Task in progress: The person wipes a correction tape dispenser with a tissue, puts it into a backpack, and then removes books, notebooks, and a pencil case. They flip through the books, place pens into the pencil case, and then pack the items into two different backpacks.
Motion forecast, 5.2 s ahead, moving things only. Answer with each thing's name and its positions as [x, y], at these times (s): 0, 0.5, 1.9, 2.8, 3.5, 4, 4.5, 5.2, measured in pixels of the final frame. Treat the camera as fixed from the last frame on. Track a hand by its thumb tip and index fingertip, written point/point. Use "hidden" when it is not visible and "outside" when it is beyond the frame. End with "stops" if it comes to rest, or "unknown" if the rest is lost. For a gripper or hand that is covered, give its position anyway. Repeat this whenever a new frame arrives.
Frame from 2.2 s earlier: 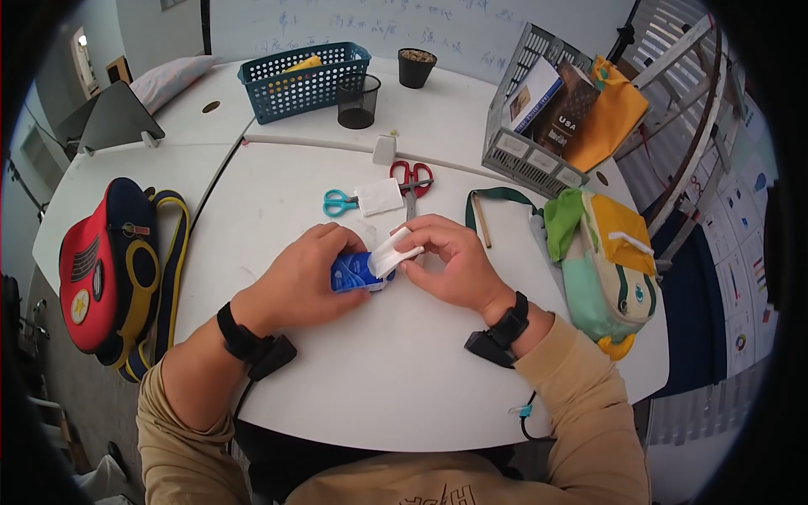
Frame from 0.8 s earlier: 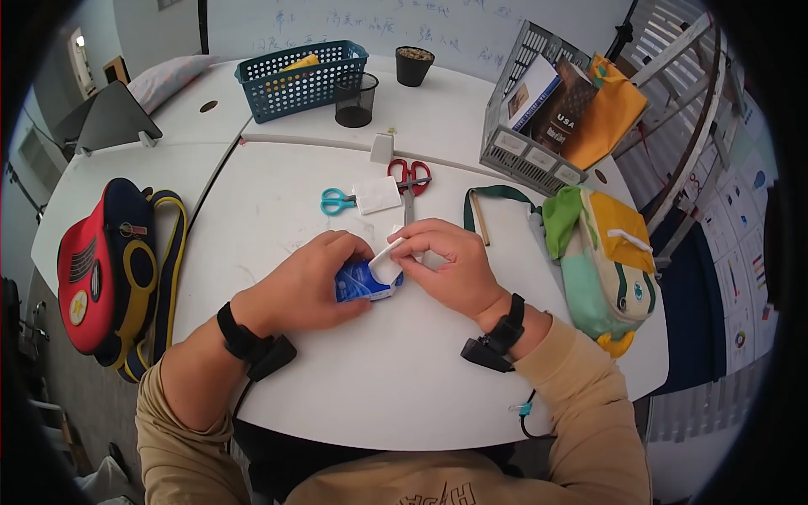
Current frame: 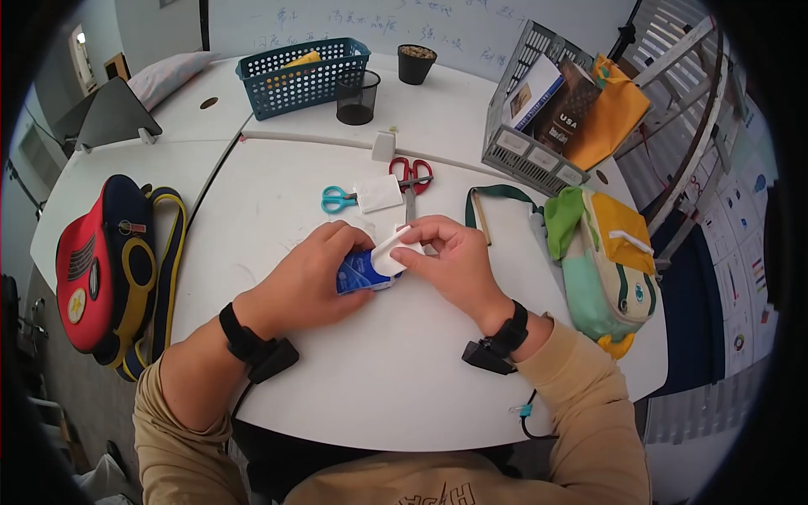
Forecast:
folded white tissue: [420, 246] [420, 246] [420, 246] [422, 251] [426, 228] [400, 254] [395, 250] [397, 260]
left hand: [365, 295]/[366, 247] [363, 290]/[362, 245] [368, 294]/[368, 248] [351, 287]/[357, 246] [348, 282]/[354, 241] [355, 287]/[362, 247] stops
right hand: [397, 255]/[401, 241] [397, 254]/[403, 247] [398, 261]/[392, 254] [418, 241]/[422, 223] [437, 211]/[444, 198] [411, 239]/[407, 229] [404, 243]/[404, 230] [399, 249]/[406, 243]

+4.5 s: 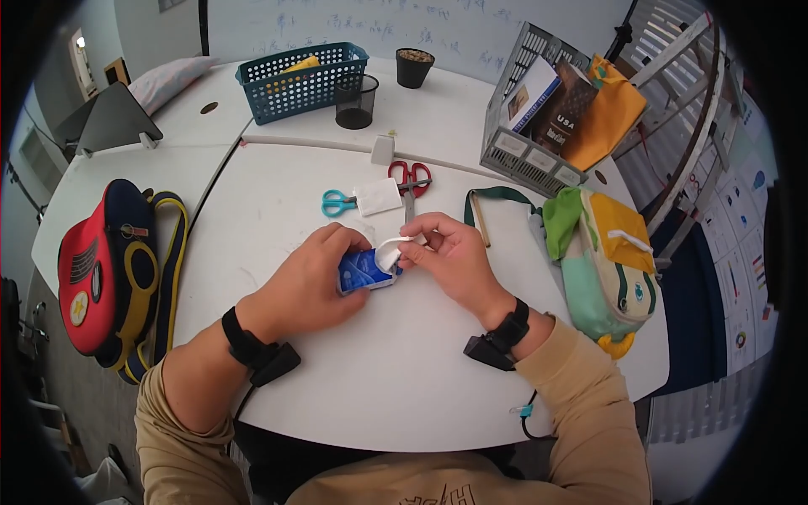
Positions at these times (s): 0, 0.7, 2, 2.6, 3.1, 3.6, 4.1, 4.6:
blue pocket tissue pack: [364, 270] [363, 270] [363, 256] [360, 245] [362, 243] [365, 243] [366, 247] [375, 269]
left hand: [357, 293]/[362, 250] [357, 290]/[363, 248] [368, 279]/[359, 232] [365, 269]/[353, 220] [368, 267]/[354, 217] [372, 271]/[360, 217] [364, 274]/[373, 228] [368, 293]/[394, 251]
right hand: [403, 245]/[403, 232] [399, 251]/[406, 245] [403, 244]/[407, 246] [406, 240]/[405, 242] [399, 246]/[393, 250] [407, 234]/[403, 225] [403, 244]/[404, 235] [409, 241]/[412, 232]

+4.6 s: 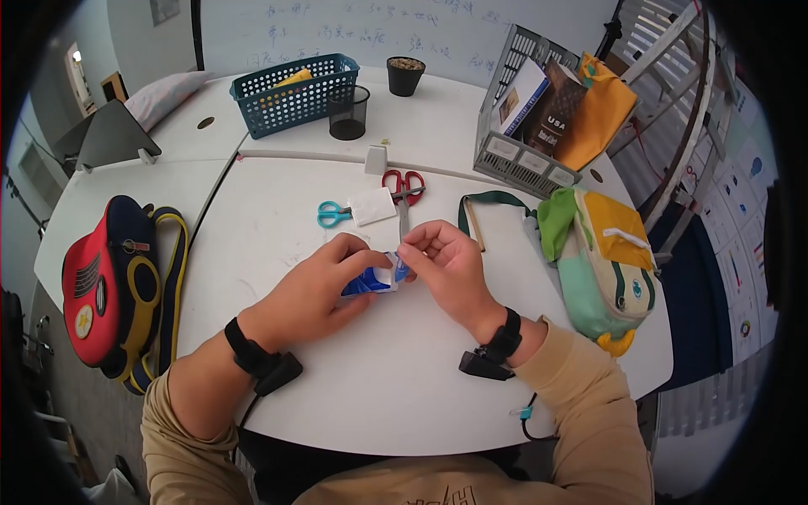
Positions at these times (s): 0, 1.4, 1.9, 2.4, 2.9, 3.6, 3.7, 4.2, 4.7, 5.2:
blue pocket tissue pack: [369, 278] [361, 293] [365, 294] [369, 287] [366, 288] [373, 287] [375, 284] [373, 282] [372, 280] [376, 287]
folded white tissue: [371, 206] [368, 221] [439, 280] [437, 294] [417, 274] [419, 285] stops
left hand: [363, 301]/[387, 259] [345, 310]/[362, 292] [349, 310]/[368, 291] [362, 309]/[373, 266] [368, 312]/[375, 265] [375, 312]/[382, 264] [374, 309]/[383, 263] [375, 308]/[381, 259] [375, 304]/[381, 256] [375, 312]/[389, 269]
right hand: [402, 249]/[404, 240] [382, 218]/[383, 208] [441, 271]/[442, 257] [438, 299]/[448, 280] [416, 266]/[421, 265] [411, 273]/[407, 275] [413, 265]/[411, 270] [419, 257]/[421, 258] [415, 268]/[418, 267] [417, 266]/[422, 264]

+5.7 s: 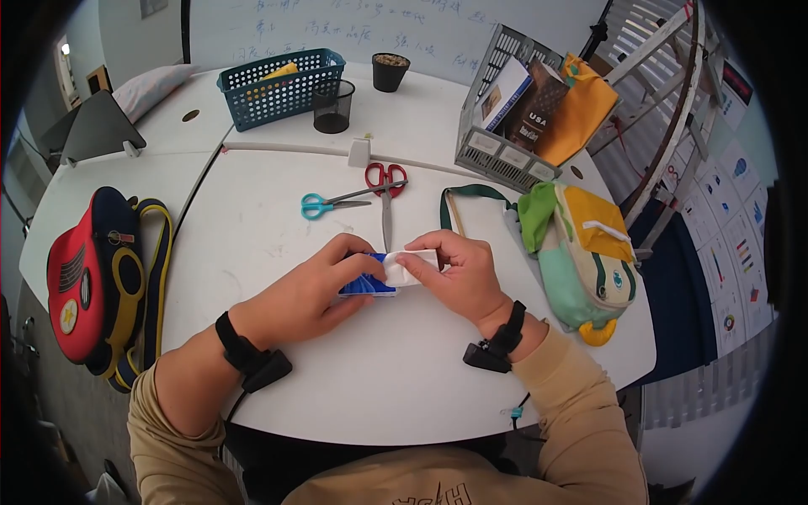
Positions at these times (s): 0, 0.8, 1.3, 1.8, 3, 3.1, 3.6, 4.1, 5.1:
blue pocket tissue pack: [366, 279] [363, 272] [357, 259] [357, 264] [358, 258] [359, 259] [362, 266] [364, 265] [374, 269]
folded white tissue: [410, 268] [404, 270] [394, 253] [390, 260] [388, 254] [388, 256] [387, 263] stops
left hand: [361, 305]/[382, 278] [363, 297]/[371, 247] [359, 286]/[360, 236] [360, 289]/[364, 239] [360, 283]/[362, 234] [361, 285]/[363, 238] [364, 290]/[369, 244] [365, 289]/[368, 243] [362, 296]/[388, 252]
right hand: [403, 259]/[411, 250] [397, 256]/[401, 257] [407, 250]/[411, 260] [397, 260]/[401, 270] [401, 258]/[401, 258] [399, 262]/[399, 261] [389, 270]/[391, 270] [399, 262]/[402, 259] [413, 246]/[416, 234]

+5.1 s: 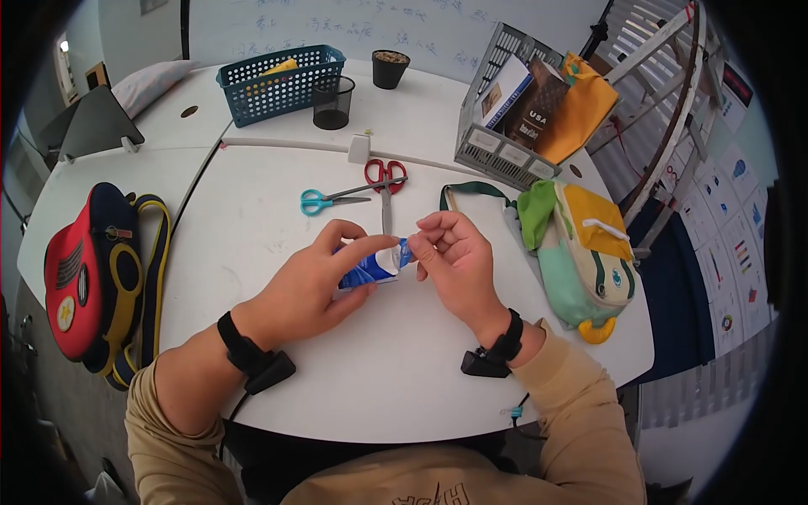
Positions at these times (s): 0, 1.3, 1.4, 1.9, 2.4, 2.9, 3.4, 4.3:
blue pocket tissue pack: [374, 265] [371, 264] [371, 269] [370, 266] [378, 268] [353, 69] [323, 106] [324, 107]
left hand: [362, 292]/[389, 248] [361, 294]/[383, 258] [362, 297]/[376, 250] [366, 292]/[375, 238] [367, 293]/[376, 235] [347, 282]/[353, 236] [339, 277]/[345, 233] [158, 305]/[127, 267]
right hand: [413, 242]/[416, 230] [416, 234]/[432, 215] [411, 239]/[426, 218] [396, 264]/[397, 252] [387, 273]/[392, 252] [360, 73]/[376, 57] [319, 74]/[332, 89] [378, 258]/[386, 263]

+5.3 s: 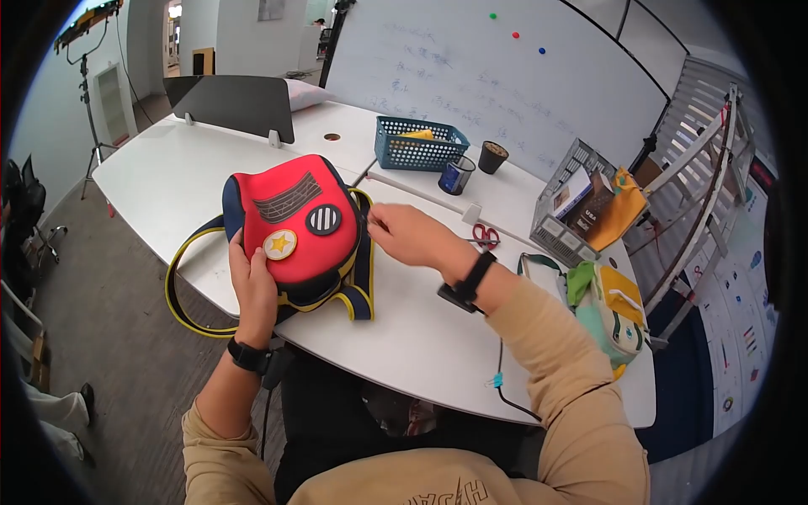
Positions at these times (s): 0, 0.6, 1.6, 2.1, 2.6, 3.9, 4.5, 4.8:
red and navy backpack: [293, 230] [309, 227] [299, 219] [311, 216] [325, 218] [348, 226] stops
translucent teal pencil case: hidden hidden hidden [387, 193] [479, 266] [497, 284] [492, 294] [489, 305]
left hand: [258, 246]/[250, 226] [310, 282]/[266, 248] [291, 214]/[284, 212] [317, 240]/[311, 234] [395, 270]/[391, 247] [494, 281]/[500, 278] [486, 305]/[480, 236] [480, 318]/[494, 286]
right hand: [372, 226]/[379, 228] [348, 305]/[334, 293] [362, 232]/[361, 218] [380, 198]/[401, 191] [522, 275]/[517, 263] [509, 292]/[500, 278] [501, 320]/[504, 284] [498, 323]/[499, 293]

